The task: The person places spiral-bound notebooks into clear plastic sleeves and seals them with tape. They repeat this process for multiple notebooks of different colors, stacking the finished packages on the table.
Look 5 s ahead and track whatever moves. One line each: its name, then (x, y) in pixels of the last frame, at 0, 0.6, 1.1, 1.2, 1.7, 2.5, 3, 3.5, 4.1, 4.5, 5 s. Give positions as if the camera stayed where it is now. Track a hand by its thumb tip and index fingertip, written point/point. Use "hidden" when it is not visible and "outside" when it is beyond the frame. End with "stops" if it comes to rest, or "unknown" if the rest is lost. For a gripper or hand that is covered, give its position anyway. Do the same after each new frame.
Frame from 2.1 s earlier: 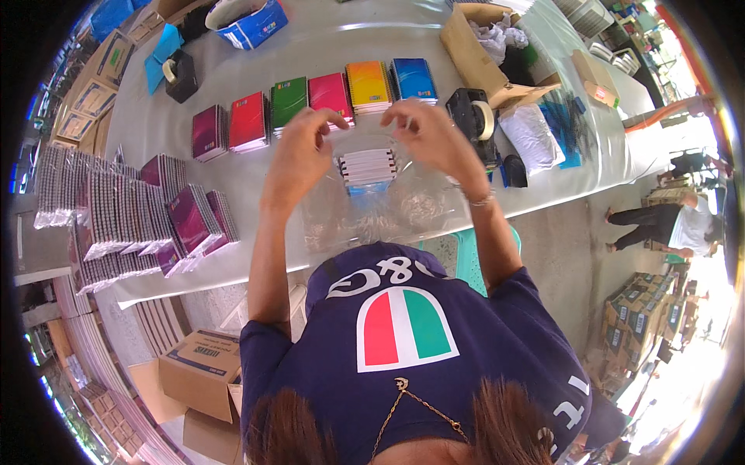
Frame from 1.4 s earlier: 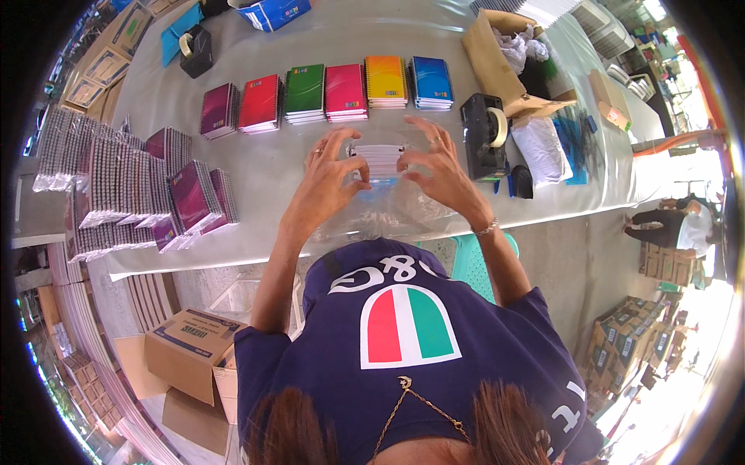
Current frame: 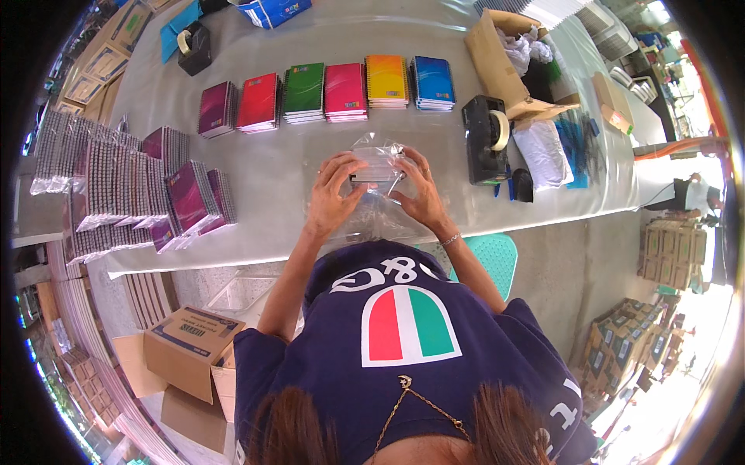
left hand: (371, 186)/(365, 164) (371, 187)/(364, 167) (369, 169)/(367, 156) (368, 162)/(364, 143) (352, 157)/(352, 155) (357, 164)/(364, 160) (360, 181)/(363, 171) stops
right hand: (389, 198)/(395, 161) (389, 195)/(395, 161) (386, 169)/(385, 145) (385, 164)/(387, 136) (369, 166)/(366, 157) (373, 181)/(370, 166) (375, 183)/(373, 175) (494, 170)/(502, 165) (491, 157)/(493, 163) (488, 158)/(491, 162) (494, 174)/(489, 178)

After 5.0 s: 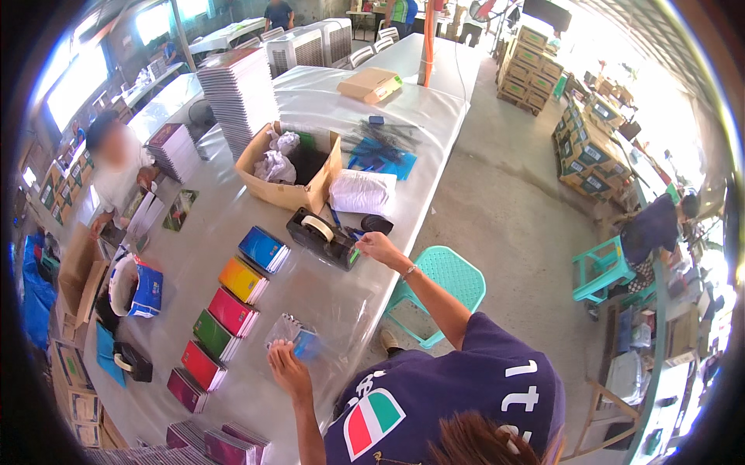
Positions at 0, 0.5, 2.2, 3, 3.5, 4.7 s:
plastic-wrapped notebook bundle: (293, 338) (290, 335) (302, 328) (243, 398) (218, 453) (218, 453)
left hand: (290, 348)/(289, 347) (295, 347)/(293, 340) (310, 349)/(288, 322) (254, 414)/(223, 396) outside (285, 382)/(271, 375)
right hand: (354, 245)/(358, 249) (375, 253)/(380, 251) (306, 331)/(321, 330) (356, 308)/(365, 306) (363, 313)/(361, 305) (273, 240)/(276, 228)

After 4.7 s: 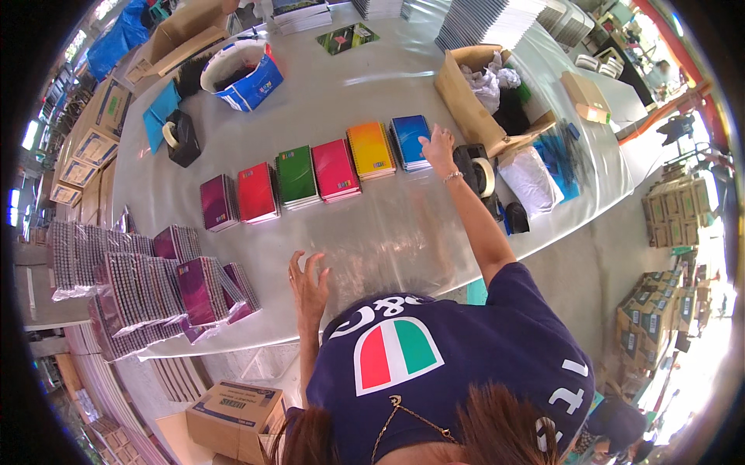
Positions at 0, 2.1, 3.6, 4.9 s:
blue spiral notebook: (412, 138) (330, 234) (299, 249) hidden
yellow spiral notebook: (370, 148) (337, 244) (315, 241) (313, 240)
pink spiral notebook: (333, 167) (333, 167) (297, 260) (280, 259)
green spiral notebook: (296, 174) (296, 174) (298, 165) (294, 269)
left hand: (326, 271)/(319, 255) (323, 244)/(327, 236) (284, 263)/(291, 253) (279, 268)/(290, 259)
right hand: (419, 138)/(430, 131) (341, 188)/(327, 171) (293, 190)/(279, 181) (253, 188)/(240, 183)

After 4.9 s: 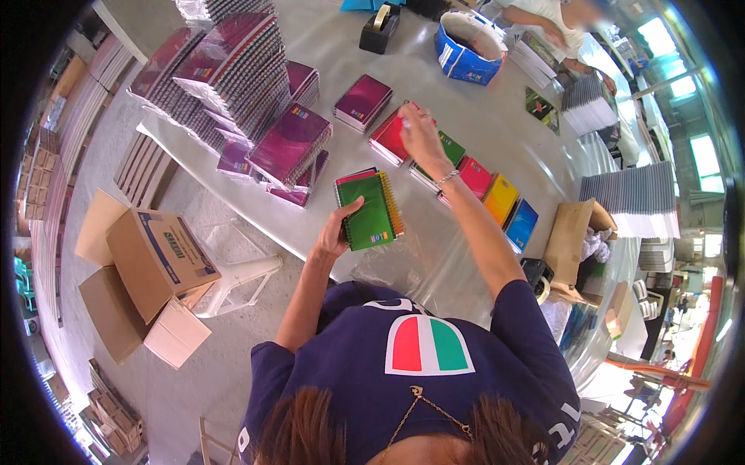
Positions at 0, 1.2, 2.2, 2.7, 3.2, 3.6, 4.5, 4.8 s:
blue spiral notebook: hidden (395, 226) hidden hidden hidden (438, 288) (421, 292) (419, 286)
yellow spiral notebook: (390, 206) (404, 231) (399, 235) (383, 230) (419, 270) (441, 281) hidden hidden
pink spiral notebook: (359, 192) (393, 228) hidden hidden hidden hidden hidden hidden
green spiral notebook: (367, 212) hidden hidden hidden hidden (446, 269) hidden hidden
red spiral notebook: (398, 133) (377, 227) (374, 233) (361, 227) (382, 289) (455, 266) hidden hidden
purple spiral notebook: (363, 99) (363, 99) (366, 98) (379, 101) (400, 259) (466, 264) hidden hidden
left hand: (359, 199)/(371, 202) (372, 213)/(382, 215) (367, 220)/(374, 222) (338, 209)/(357, 210) (390, 250)/(397, 252) (419, 278)/(419, 227) (412, 286)/(426, 241) (407, 280)/(421, 238)
right hand: (405, 126)/(403, 112) (464, 225)/(459, 215) (371, 101)/(391, 89) (384, 109)/(407, 87) (424, 287)/(437, 259) (424, 294)/(453, 272) (423, 297)/(450, 266) (426, 296)/(448, 268)

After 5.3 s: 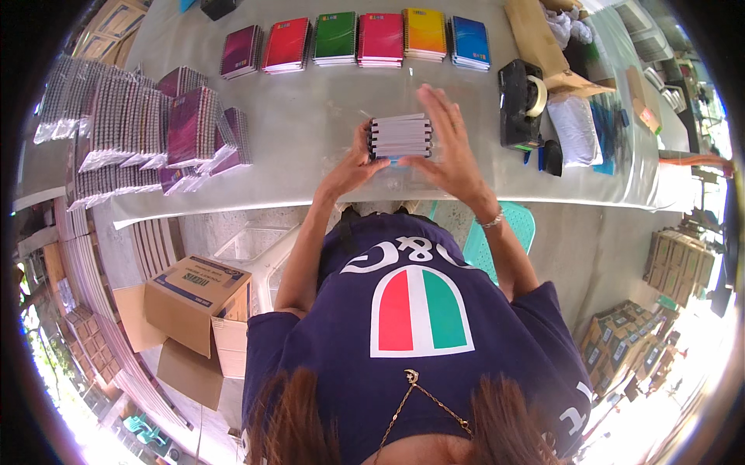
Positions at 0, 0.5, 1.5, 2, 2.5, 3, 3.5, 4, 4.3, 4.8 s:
blue spiral notebook: (399, 159) (400, 154) (405, 121) stops
clear plastic sheet: (398, 134) (398, 134) (398, 134) (398, 134) (405, 131) (409, 133) (409, 133) (407, 130) (407, 124) (406, 114)
left hand: (390, 161)/(372, 116) (388, 160)/(365, 121) (395, 122)/(379, 114) (393, 122)/(369, 109) (359, 147)/(348, 126) (348, 146)/(345, 148) (353, 137)/(345, 134) (364, 116)/(358, 114) (369, 107)/(365, 106) (372, 105)/(364, 108)
right hand: (405, 158)/(422, 96) (410, 162)/(421, 122) (416, 128)/(419, 118) (420, 127)/(425, 120) (448, 154)/(462, 138) (469, 155)/(470, 157) (465, 146)/(475, 136) (458, 126)/(459, 125) (450, 116)/(451, 120) (449, 116)/(451, 121)

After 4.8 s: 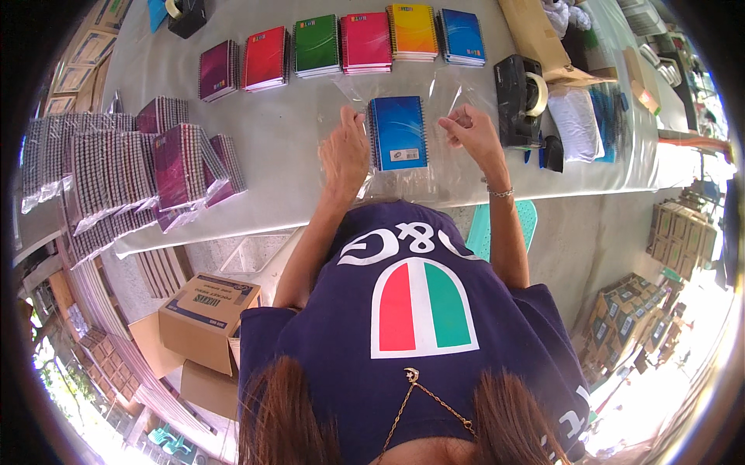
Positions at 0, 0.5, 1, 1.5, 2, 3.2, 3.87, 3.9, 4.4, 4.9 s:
left hand: (362, 117)/(353, 120) (375, 115)/(367, 119) (390, 117)/(383, 121) (374, 131)/(380, 121) (393, 153)/(391, 107) (401, 155)/(396, 104) (396, 136)/(393, 117) (395, 137)/(391, 118) (388, 140)/(385, 116) (386, 139)/(384, 114)
right hand: (444, 120)/(446, 124) (429, 119)/(428, 124) (407, 122)/(410, 122) (403, 122)/(409, 122) (408, 120)/(410, 119) (405, 143)/(404, 113) (391, 145)/(392, 106) (391, 144)/(392, 106) (453, 118)/(465, 94) (534, 130)/(531, 132)

